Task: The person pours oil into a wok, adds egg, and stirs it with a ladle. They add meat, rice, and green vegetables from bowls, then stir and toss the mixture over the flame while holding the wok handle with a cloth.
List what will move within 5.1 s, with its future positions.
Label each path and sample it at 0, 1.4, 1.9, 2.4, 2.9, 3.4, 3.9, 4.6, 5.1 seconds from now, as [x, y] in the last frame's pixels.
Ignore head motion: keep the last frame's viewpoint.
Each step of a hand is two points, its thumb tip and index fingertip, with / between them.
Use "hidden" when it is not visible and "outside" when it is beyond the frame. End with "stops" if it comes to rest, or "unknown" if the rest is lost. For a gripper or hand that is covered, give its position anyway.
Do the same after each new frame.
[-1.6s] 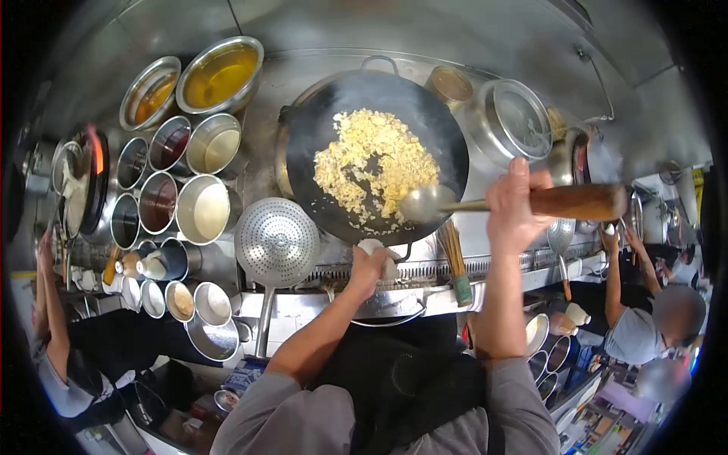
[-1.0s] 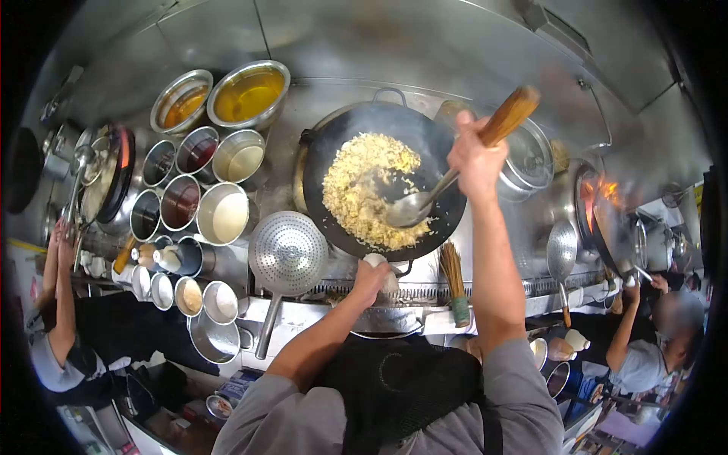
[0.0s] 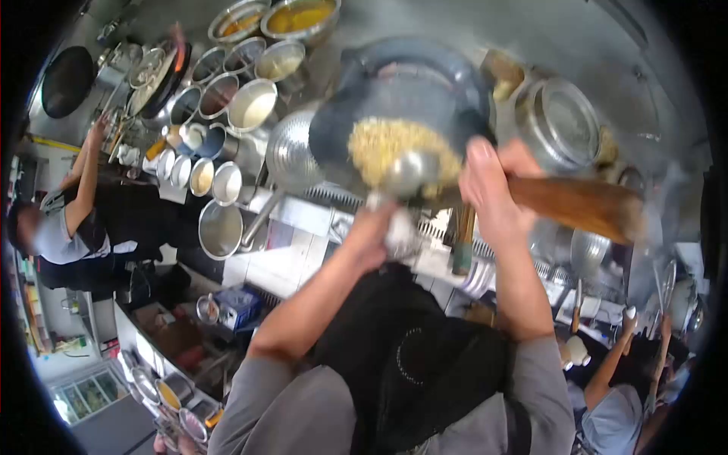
black wok: [392, 142] [408, 103] [408, 100] [407, 99] [411, 103] [413, 106] [411, 102] [410, 102] [394, 134]
steel ladle with wooden handle: [472, 185] [415, 92] [460, 89] [425, 69] [377, 46] [423, 104] [483, 75] [411, 60] [438, 116]
white cloth: [394, 226] [392, 186] [392, 185] [389, 183] [390, 183] [392, 185] [388, 184] [388, 181] [374, 221]
egg fried rice: [398, 152] [367, 80] [372, 80] [366, 76] [340, 74] [370, 78] [375, 71] [361, 83] [383, 124]
left hand: [395, 225]/[399, 214] [399, 176]/[397, 173] [397, 180]/[399, 172] [395, 176]/[397, 171] [396, 175]/[395, 172] [391, 176]/[392, 170] [393, 177]/[395, 169] [393, 173]/[393, 169] [382, 187]/[389, 184]
right hand: [470, 148]/[485, 183] [443, 78]/[447, 97] [506, 58]/[503, 76] [446, 25]/[453, 45] [360, 26]/[378, 42] [430, 82]/[435, 102] [503, 28]/[501, 50] [405, 8]/[421, 29] [443, 57]/[459, 86]

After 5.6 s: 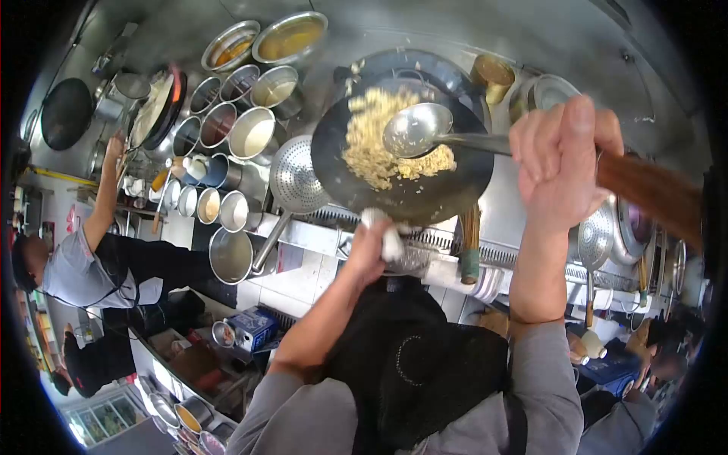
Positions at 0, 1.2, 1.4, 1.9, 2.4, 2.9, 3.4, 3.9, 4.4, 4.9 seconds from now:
black wok: [402, 157] [402, 116] stops
steel ladle with wooden handle: [507, 146] [480, 96] [420, 94] [382, 79] [431, 112] [438, 97] [453, 76] [431, 66] [371, 86] [433, 119]
white cloth: [386, 235] [389, 203] stops
egg fried rice: [389, 141] [374, 96] [356, 91] [349, 103] [348, 97] [372, 97] [358, 98] [355, 108] [352, 117] [362, 98]
left hand: [391, 221]/[392, 219] [392, 193]/[392, 185] [392, 194]/[393, 188] [391, 193]/[390, 185] stops
right hand: [563, 96]/[555, 138] [497, 55]/[497, 73] [446, 51]/[453, 73] [365, 52]/[383, 69] [419, 96]/[435, 111] [472, 65]/[470, 87] [471, 11]/[476, 34] [454, 25]/[460, 50] [343, 66]/[364, 81] [419, 76]/[430, 105]

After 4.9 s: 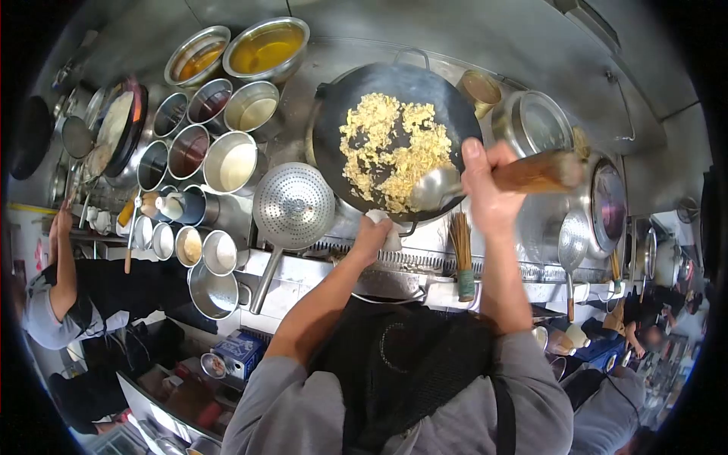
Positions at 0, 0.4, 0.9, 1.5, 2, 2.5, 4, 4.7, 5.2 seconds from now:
black wok: [397, 143] [396, 142] [396, 141] [402, 146] [411, 190] [403, 196] [396, 141] [400, 143] [402, 143]
steel ladle with wooden handle: [472, 182] [459, 132] [454, 145] [438, 128] [494, 247] [518, 224] [450, 143] [376, 164] [483, 173]
white cloth: [387, 229] [385, 231] [384, 229] [385, 232] [408, 263] [396, 303] [389, 233] stops
egg fried rice: [394, 150] [394, 141] [388, 143] [401, 177] [419, 218] [419, 184] [375, 133] [379, 136] [391, 137]
left hand: [387, 218]/[381, 212] [388, 224]/[384, 211] [385, 220]/[385, 212] [395, 218]/[395, 214] [407, 254]/[410, 255] [401, 281]/[396, 264] [394, 223]/[388, 210] [389, 221]/[388, 213] [388, 219]/[388, 212]
right hand: [462, 135]/[467, 163] [502, 98]/[495, 118] [468, 87]/[473, 114] [444, 78]/[448, 107] [500, 217]/[500, 237] [525, 188]/[520, 211] [484, 108]/[485, 129] [355, 141]/[372, 149] [485, 136]/[490, 159]

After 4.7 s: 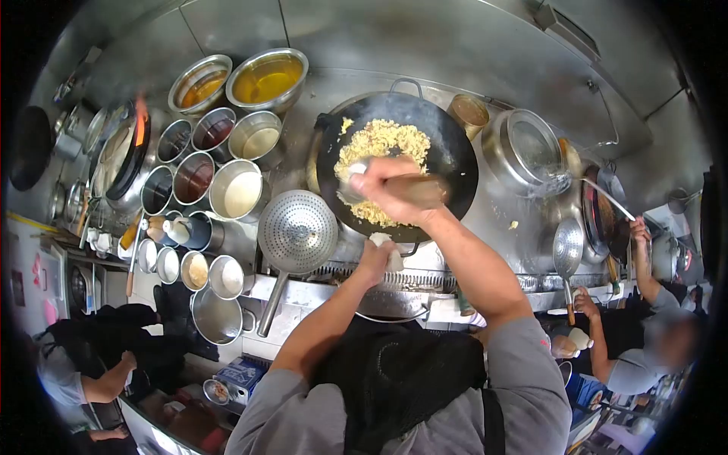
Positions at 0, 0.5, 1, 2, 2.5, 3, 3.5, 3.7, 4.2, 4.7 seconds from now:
black wok: [397, 168] [399, 168] [395, 167] [399, 200] [408, 240] [407, 185] [396, 172] stops
steel ladle with wooden handle: [381, 187] [475, 190] [444, 152] [465, 203] [477, 287] [513, 187] [447, 191] [436, 191] [478, 168] [446, 151]
white cloth: [388, 250] [386, 254] [385, 254] [387, 280] [402, 328] [393, 258] stops
egg fried rice: [382, 162] [392, 163] [383, 151] [397, 212] [421, 210] [414, 212] [395, 180] [388, 174] [387, 166] [384, 169]
left hand: [390, 243]/[388, 235] [388, 241]/[388, 234] [389, 246]/[390, 237] [391, 265]/[392, 256] [407, 304]/[405, 296] [397, 246]/[396, 242] [396, 241]/[393, 234] stops
right hand: [361, 167]/[376, 173] [476, 156]/[481, 177] [468, 116]/[470, 132] [464, 145]/[481, 168] [472, 284]/[479, 293] [538, 149]/[536, 175] [439, 154]/[452, 176] [443, 179]/[454, 198] [509, 135]/[511, 151] [461, 113]/[472, 130]

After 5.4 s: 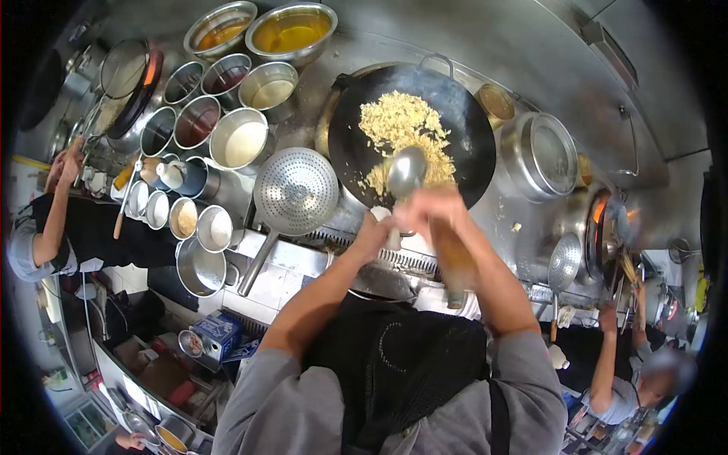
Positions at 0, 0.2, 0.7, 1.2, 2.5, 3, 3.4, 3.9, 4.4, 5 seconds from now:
black wok: [412, 144] [412, 145] [410, 144] [409, 142] [417, 201] [410, 148] [409, 140] stops
steel ladle with wooden handle: [421, 207] [468, 202] [486, 149] [482, 132] [479, 278] [540, 166] [440, 210] [428, 227] [489, 223] [466, 229]
white cloth: [388, 227] [387, 229] [386, 230] [386, 228] [409, 283] [391, 230] [338, 254] [304, 264] [306, 255] [302, 267]
egg fried rice: [404, 139] [407, 140] [403, 134] [397, 150] [401, 177] [404, 166] [397, 155] stops
left hand: [394, 218]/[390, 208] [390, 217]/[386, 208] [391, 219]/[390, 208] [391, 217]/[389, 208] [413, 272]/[417, 272] [395, 215]/[392, 212] [343, 238]/[332, 232] [309, 268]/[296, 244] [311, 261]/[293, 241] [301, 382]/[281, 385]
right hand: [403, 205]/[430, 216] [452, 164]/[464, 185] [515, 111]/[515, 128] [497, 87]/[502, 110] [481, 259]/[482, 270] [573, 139]/[568, 162] [456, 229]/[455, 214] [438, 272]/[440, 239] [494, 271]/[498, 243] [465, 252]/[462, 229]

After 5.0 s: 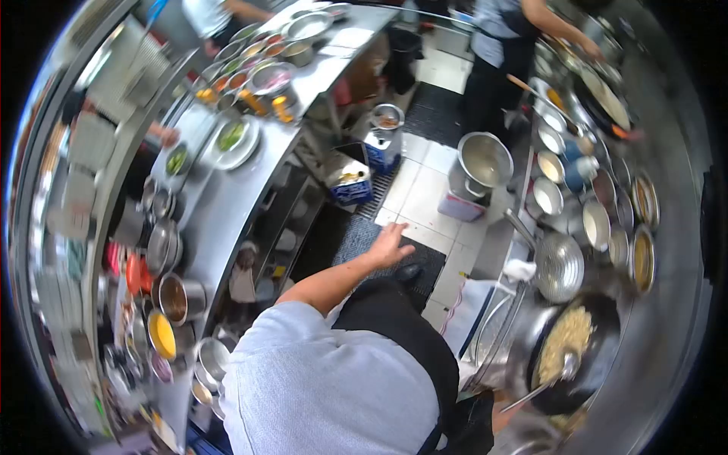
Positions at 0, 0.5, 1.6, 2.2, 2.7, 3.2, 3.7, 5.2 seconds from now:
steel ladle with wooden handle: [526, 399] [541, 383] [531, 414] [527, 442] [537, 414] [536, 399] [546, 389] [569, 392]
white cloth: [519, 271] [519, 271] [519, 271] [519, 271] [519, 271] [519, 271] [519, 271] [535, 325]
small steel bowl: [231, 138] [231, 138] [572, 297] [637, 381] [604, 349] [303, 177] [203, 202] hidden
chopped green vegetables: [231, 138] [231, 138] [554, 271] [560, 346] stops
left hand: [411, 245]/[405, 220] [225, 148]/[228, 153] [551, 272]/[560, 264] [634, 353]/[636, 360] [596, 320]/[605, 316] [294, 189]/[288, 190] [274, 197]/[277, 204] [558, 317]/[546, 328]
right hand: [505, 401]/[525, 396] [516, 387]/[533, 383] [509, 422]/[520, 422] outside [500, 434]/[512, 436] [521, 400]/[532, 401] [529, 405]/[545, 397] [557, 393]/[561, 396]

